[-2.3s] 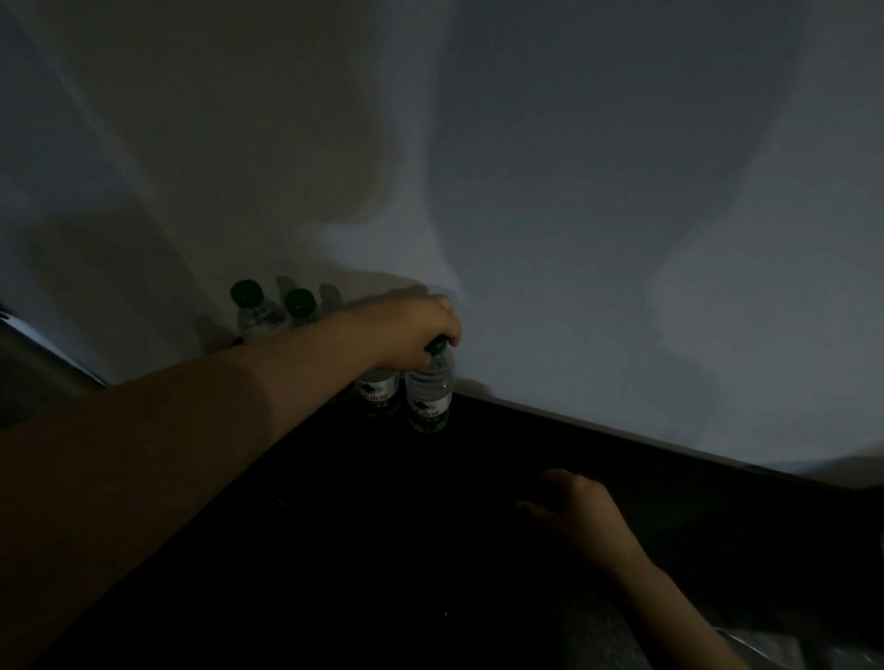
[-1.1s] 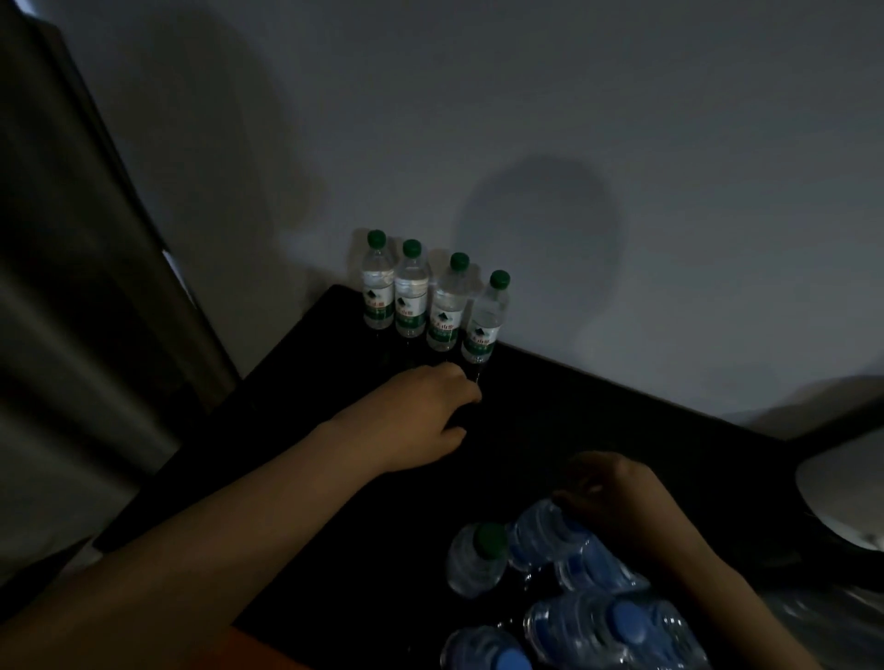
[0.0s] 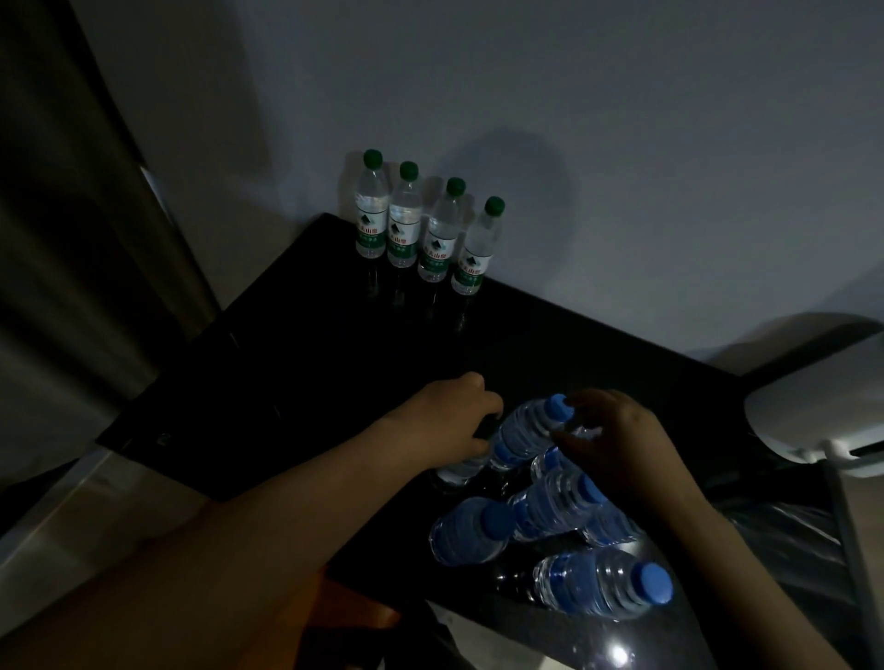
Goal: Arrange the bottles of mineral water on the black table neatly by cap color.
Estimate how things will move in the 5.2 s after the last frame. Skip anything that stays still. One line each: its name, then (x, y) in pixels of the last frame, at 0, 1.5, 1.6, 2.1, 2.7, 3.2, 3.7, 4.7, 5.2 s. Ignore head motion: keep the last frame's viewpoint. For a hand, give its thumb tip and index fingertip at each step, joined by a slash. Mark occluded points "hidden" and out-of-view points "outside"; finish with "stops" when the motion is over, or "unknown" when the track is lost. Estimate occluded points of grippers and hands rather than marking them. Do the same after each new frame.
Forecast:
green-capped water bottle: (464, 464) (509, 285) (517, 276) (524, 246) stops
blue-capped water bottle: (526, 432) (569, 344) (570, 339) (566, 322) (560, 313) (561, 301) (566, 293) (550, 266) (548, 266)
left hand: (492, 440)/(498, 409) (526, 259)/(533, 250) (531, 246)/(538, 237) (535, 223)/(545, 215) (527, 227)/(537, 221) (524, 230)/(534, 224) (527, 225)/(537, 220) stops
right hand: (551, 430)/(562, 391) (589, 309)/(593, 295) (592, 304)/(595, 291) (588, 288)/(590, 278) (580, 279)/(583, 265) (580, 265)/(584, 255) (583, 254)/(587, 245) (563, 226)/(574, 221) (563, 229)/(572, 225)

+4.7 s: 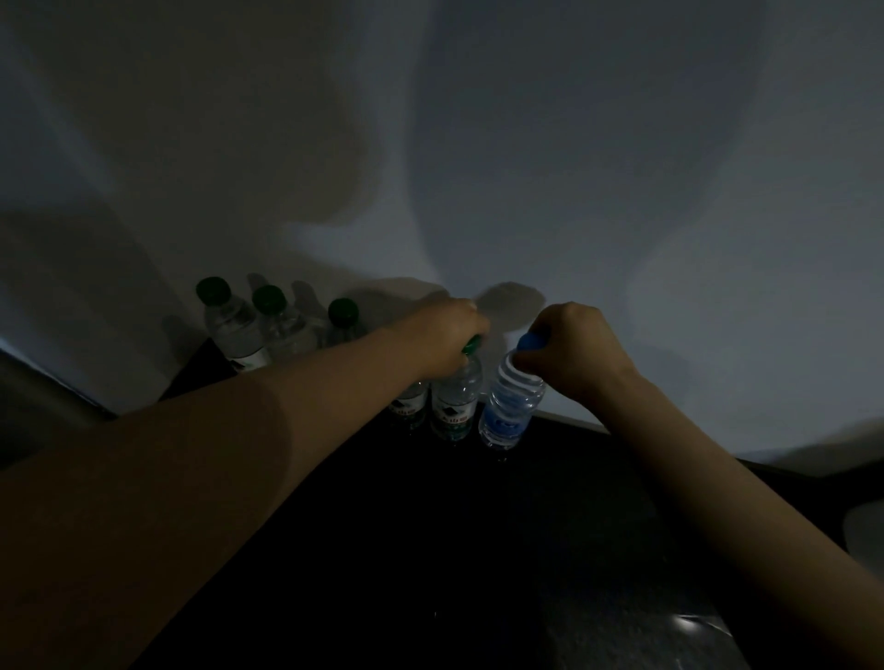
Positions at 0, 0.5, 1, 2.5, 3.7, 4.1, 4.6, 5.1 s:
green-capped water bottle: (457, 391) (456, 391) (456, 390) (455, 370) stops
blue-capped water bottle: hidden hidden hidden outside outside outside outside (435, 662)
left hand: (467, 354)/(481, 334) (467, 357)/(480, 333) (466, 355)/(478, 335) outside outside outside outside (455, 641)/(457, 600)
right hand: (516, 351)/(534, 337) (518, 354)/(533, 342) (522, 376)/(550, 340) outside outside outside outside (641, 562)/(646, 524)

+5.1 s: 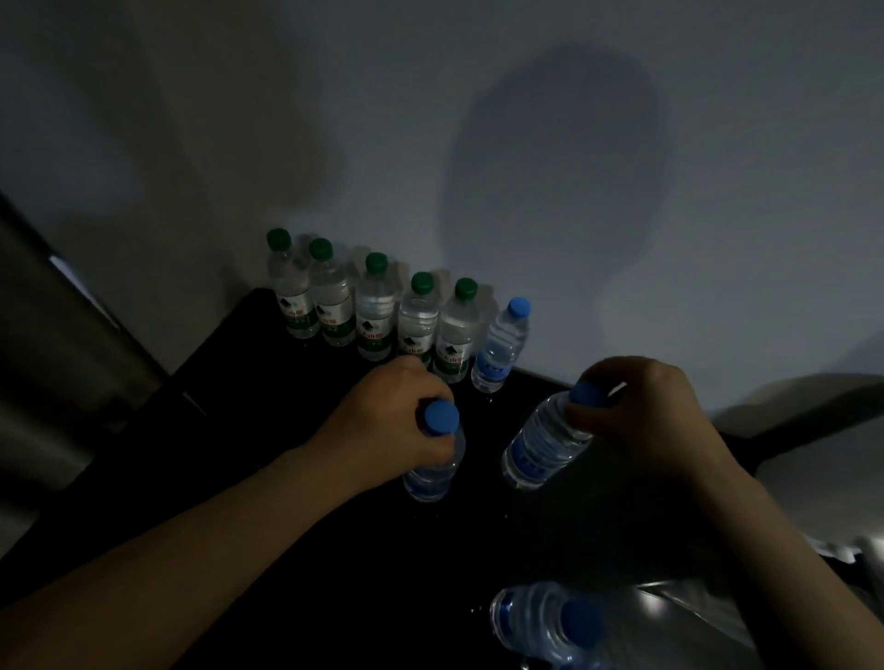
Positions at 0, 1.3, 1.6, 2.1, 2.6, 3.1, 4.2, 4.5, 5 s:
blue-capped water bottle: (551, 437) (544, 350) (543, 348) (546, 349) (556, 358) stops
blue-capped water bottle: (435, 453) (457, 396) (461, 397) (471, 397) (497, 386) (582, 383) (593, 372) stops
left hand: (448, 441)/(452, 417) (467, 380)/(467, 364) (472, 381)/(474, 362) (484, 379)/(485, 361) (512, 369)/(513, 359) (609, 366)/(612, 356) (610, 354)/(627, 343) (616, 353)/(630, 343) (626, 345)/(643, 322)
right hand: (569, 411)/(575, 389) (554, 325)/(561, 309) (554, 323)/(562, 306) (555, 320)/(565, 311) (576, 348)/(594, 326) (624, 445)/(641, 423) (614, 451)/(629, 436) (615, 453)/(631, 436) (619, 464)/(633, 444)

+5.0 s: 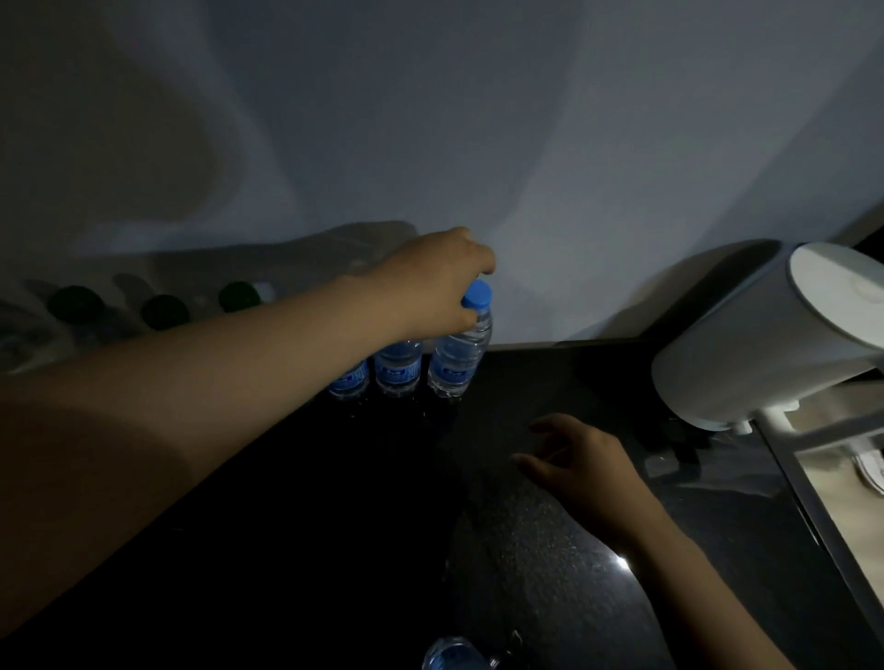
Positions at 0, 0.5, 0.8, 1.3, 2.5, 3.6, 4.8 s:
blue-capped water bottle: hidden hidden outside outside outside (538, 604) (520, 349)
blue-capped water bottle: (456, 656) (456, 656) (456, 656) (480, 657) (462, 634) (391, 527) (412, 463)
left hand: (476, 310)/(490, 270) (442, 464)/(451, 418) (451, 632)/(467, 545) outside outside (380, 658)/(410, 616) (426, 465)/(443, 448)
right hand: (513, 457)/(524, 418) (527, 539)/(534, 476) outside/(570, 601) outside outside (552, 586)/(585, 558) (520, 299)/(543, 294)

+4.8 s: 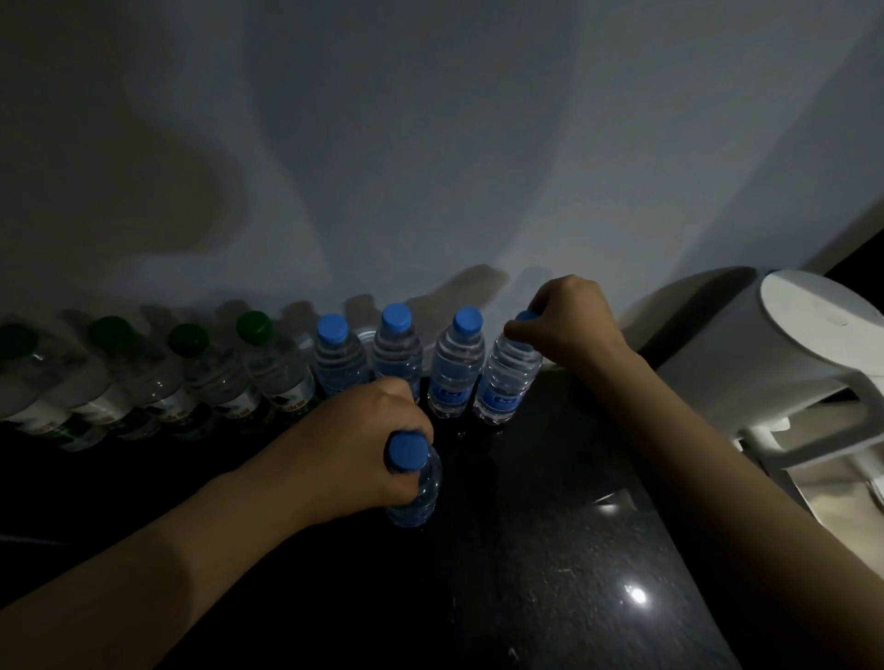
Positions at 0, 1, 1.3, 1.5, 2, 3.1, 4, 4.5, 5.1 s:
blue-capped water bottle: (412, 481) (445, 462) (498, 429) (528, 409) (573, 378) (562, 362) stops
left hand: (418, 475)/(434, 459) (456, 451)/(473, 429) (512, 413)/(526, 398) (548, 391)/(562, 376) (605, 357)/(618, 347) (593, 339)/(602, 332) (593, 335)/(618, 311) (582, 365)/(592, 350) (507, 601)/(526, 544)
right hand: (508, 324)/(530, 319) (534, 333)/(554, 306) (596, 397)/(612, 381) (614, 432)/(629, 415) (620, 448)/(632, 433) (612, 452)/(623, 439) (615, 460)/(627, 442) (612, 475)/(627, 447) (612, 641)/(628, 577)

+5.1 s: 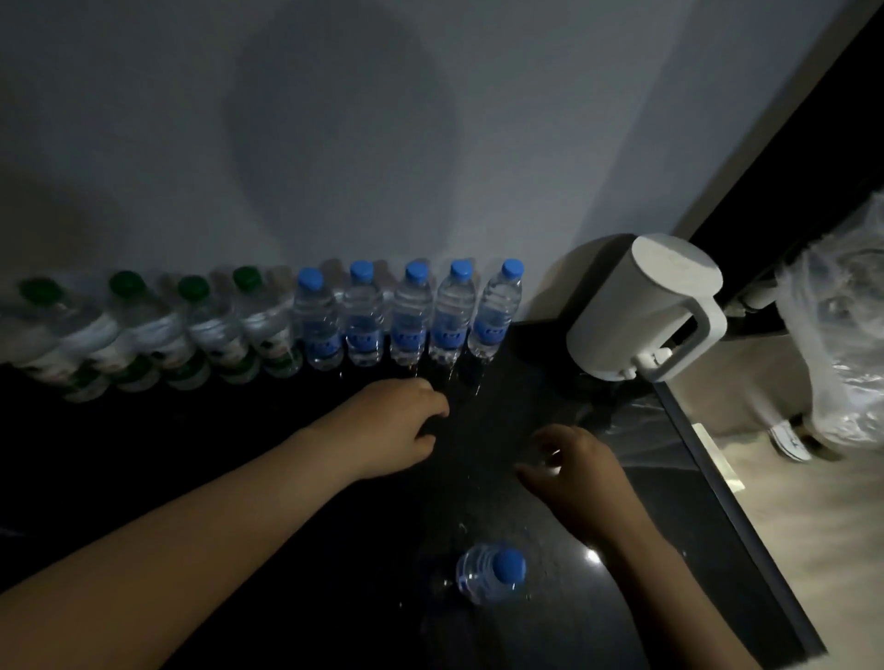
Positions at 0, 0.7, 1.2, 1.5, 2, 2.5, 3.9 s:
blue-capped water bottle: (490, 573) (485, 592) (489, 575) (499, 505) (510, 390) (520, 353) (527, 313)
left hand: (442, 435)/(456, 406) (404, 609)/(421, 565) (398, 574)/(413, 534) (393, 539)/(406, 503) (396, 463)/(407, 437) (421, 418)/(430, 397) (435, 395)/(441, 380)
right hand: (514, 461)/(527, 427) (496, 586)/(499, 539) (505, 549)/(511, 522) (512, 474)/(533, 463) (519, 367)/(535, 357) (526, 332)/(542, 327) (536, 291)/(548, 292)

